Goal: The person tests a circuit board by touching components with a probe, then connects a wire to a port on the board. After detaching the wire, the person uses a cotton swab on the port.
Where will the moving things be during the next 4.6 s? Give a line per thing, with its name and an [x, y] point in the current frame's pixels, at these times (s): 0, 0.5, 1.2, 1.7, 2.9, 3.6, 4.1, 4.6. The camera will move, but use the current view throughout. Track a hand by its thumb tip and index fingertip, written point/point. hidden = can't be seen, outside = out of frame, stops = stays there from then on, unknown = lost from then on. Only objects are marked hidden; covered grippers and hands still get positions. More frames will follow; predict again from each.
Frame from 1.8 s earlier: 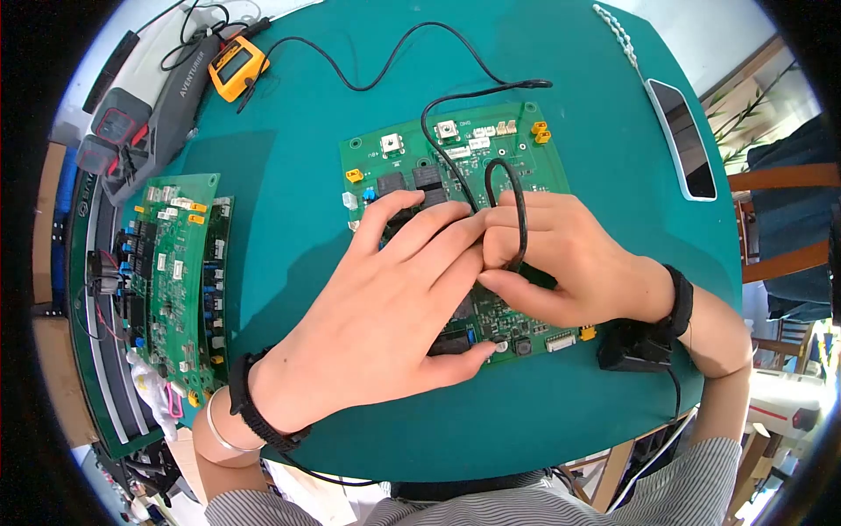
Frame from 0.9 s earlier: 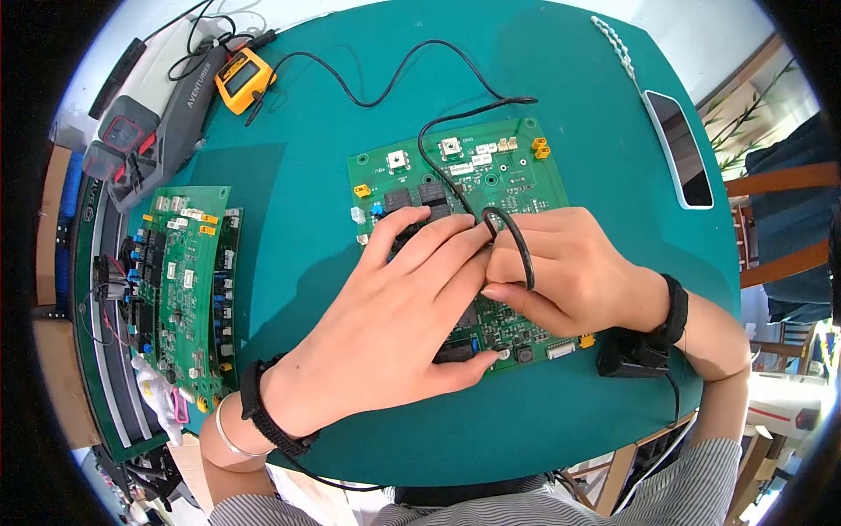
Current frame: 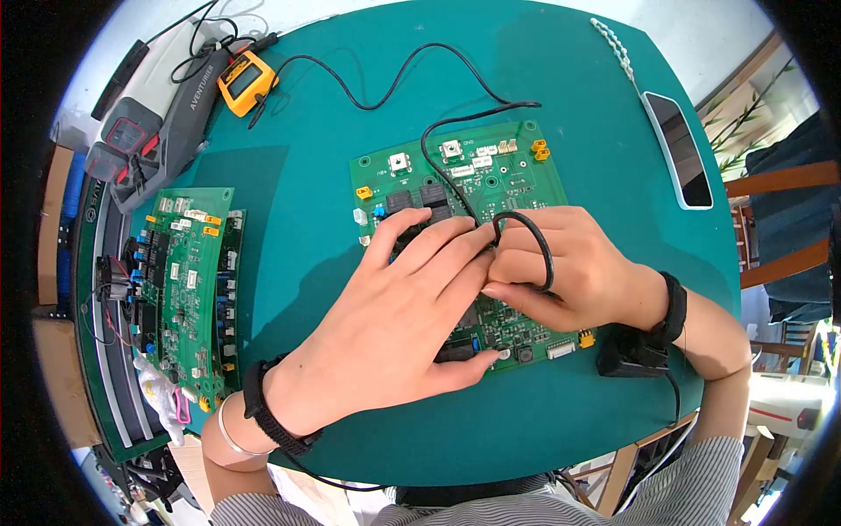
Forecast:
green circuit board with black relays: [468, 254] [468, 254] [468, 254] [468, 254] [461, 251] [447, 244] stops
black cable with metal probe clip: [536, 287] [547, 290] [535, 306] [534, 267] [588, 197] [530, 261] [533, 288] [538, 265]
right hand: [490, 293]/[501, 276] [493, 294]/[507, 279] [483, 307]/[495, 291] [483, 285]/[495, 265] [545, 201]/[537, 204] [495, 282]/[501, 258] [489, 301]/[503, 281] [493, 282]/[511, 267]

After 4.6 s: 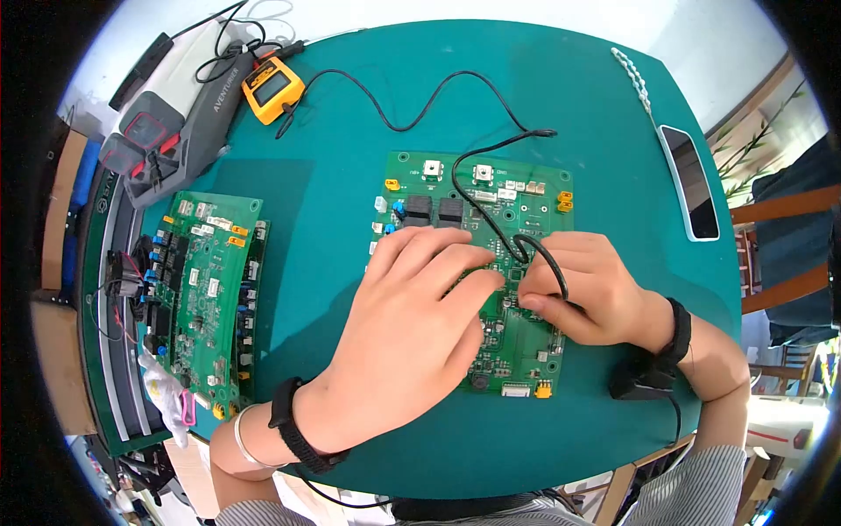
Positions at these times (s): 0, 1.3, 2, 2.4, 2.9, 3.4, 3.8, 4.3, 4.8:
green circuit board with black relays: [472, 271] [472, 271] [472, 271] [472, 271] [472, 271] [466, 271] [445, 271] [446, 264] [454, 269]
black cable with metal probe clip: [559, 295] [559, 332] [519, 446] [521, 421] [522, 425] [529, 425] [557, 389] [590, 355] [591, 361]
left hand: [459, 309]/[494, 280] [450, 308]/[470, 267] [472, 323]/[490, 295] [473, 328]/[492, 300] [477, 354]/[494, 305] [449, 384]/[468, 324] [457, 369]/[457, 324] [492, 323]/[481, 294] [511, 379]/[525, 338]
right hand: [516, 309]/[533, 296] [516, 342]/[515, 339] [526, 455]/[534, 449] [521, 452]/[534, 447] [522, 449]/[537, 447] [540, 447]/[550, 441] [562, 395]/[572, 387] [584, 357]/[606, 353] [576, 359]/[599, 354]

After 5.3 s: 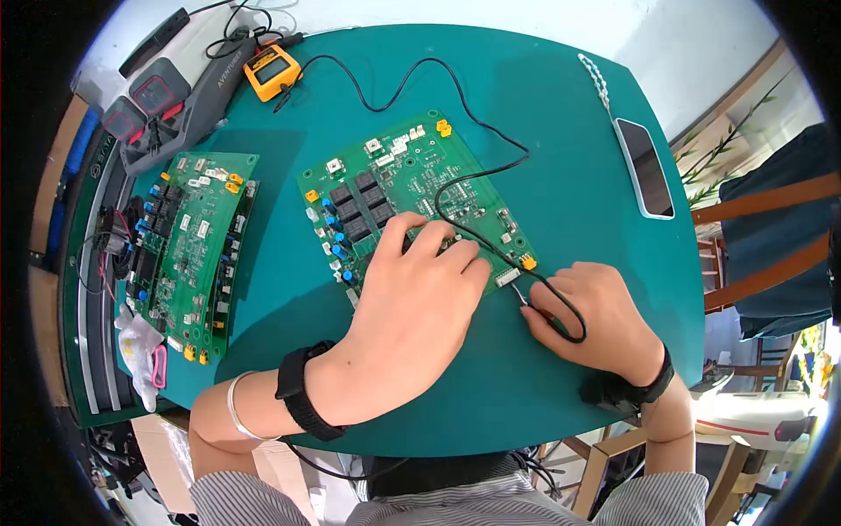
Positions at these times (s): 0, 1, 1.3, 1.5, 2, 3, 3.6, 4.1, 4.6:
black cable with metal probe clip: [540, 313] [536, 310] [540, 309] [541, 309] [544, 302] [530, 312] [549, 304] stops
right hand: [528, 313]/[543, 305] [523, 307]/[545, 305] [527, 307]/[545, 304] [529, 304]/[545, 302] [533, 300]/[548, 298] [517, 313]/[542, 309] [541, 302]/[554, 301] [541, 297]/[550, 291] [541, 295]/[550, 289]

